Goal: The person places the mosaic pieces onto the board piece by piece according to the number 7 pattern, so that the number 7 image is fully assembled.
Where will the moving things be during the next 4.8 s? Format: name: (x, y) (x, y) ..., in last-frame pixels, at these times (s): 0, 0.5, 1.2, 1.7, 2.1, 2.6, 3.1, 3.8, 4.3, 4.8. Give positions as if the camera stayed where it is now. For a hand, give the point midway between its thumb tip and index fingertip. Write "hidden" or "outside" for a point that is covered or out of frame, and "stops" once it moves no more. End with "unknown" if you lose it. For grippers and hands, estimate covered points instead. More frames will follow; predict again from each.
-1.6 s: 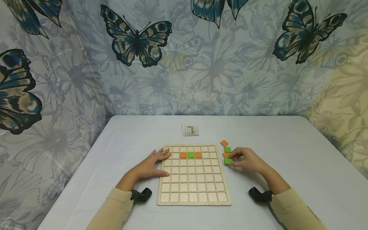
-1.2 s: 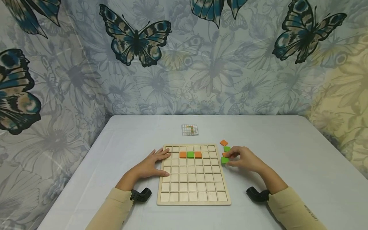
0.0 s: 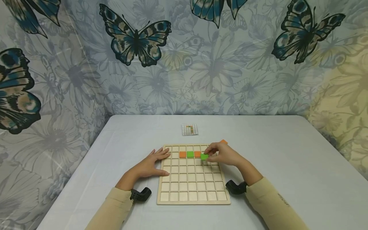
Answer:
right hand: (211, 158) (204, 158) (203, 160) (204, 162) (204, 162) (205, 160) (216, 156) (231, 154) stops

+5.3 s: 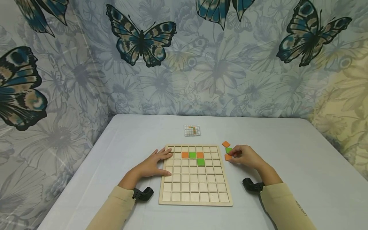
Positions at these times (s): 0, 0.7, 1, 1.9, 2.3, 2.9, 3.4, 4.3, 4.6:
orange square mosaic tile: (228, 158) (229, 157) (226, 156) (216, 157) (213, 158) (207, 162) (202, 166) (201, 169) (201, 169)
right hand: (235, 159) (235, 159) (232, 158) (222, 159) (219, 160) (213, 163) (208, 168) (207, 171) (207, 171)

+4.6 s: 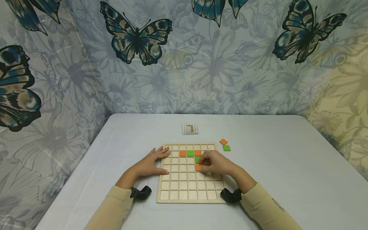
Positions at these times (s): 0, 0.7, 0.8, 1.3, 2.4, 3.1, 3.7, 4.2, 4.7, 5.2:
right hand: (205, 169) (205, 169) (206, 166) (216, 155) (231, 148) stops

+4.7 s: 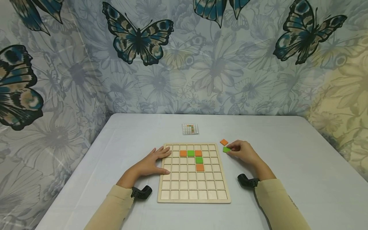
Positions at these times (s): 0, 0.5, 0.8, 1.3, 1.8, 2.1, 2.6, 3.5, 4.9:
green square mosaic tile: (227, 149) (225, 150) (224, 150) (221, 153) (213, 157) (210, 161) (205, 168) (200, 174) (200, 175)
right hand: (233, 151) (232, 151) (230, 151) (227, 154) (218, 159) (215, 162) (209, 169) (205, 176) (206, 178)

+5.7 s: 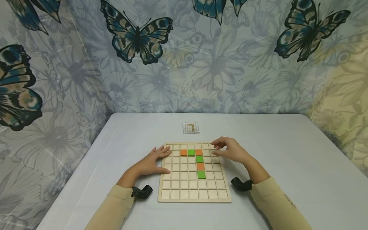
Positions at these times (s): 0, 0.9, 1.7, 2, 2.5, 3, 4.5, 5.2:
orange square mosaic tile: (224, 141) (224, 141) (224, 141) (225, 141) (226, 141) (224, 141) (205, 163) (201, 176)
right hand: (217, 150) (228, 137) (232, 139) (231, 140) (231, 142) (231, 142) (211, 165) (207, 178)

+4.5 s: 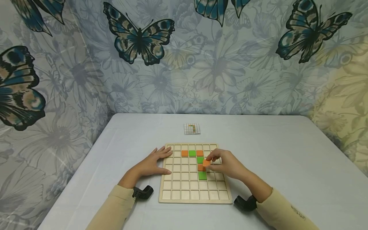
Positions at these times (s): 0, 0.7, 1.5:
orange square mosaic tile: (206, 164) (203, 177) (203, 184)
right hand: (212, 166) (208, 179) (207, 186)

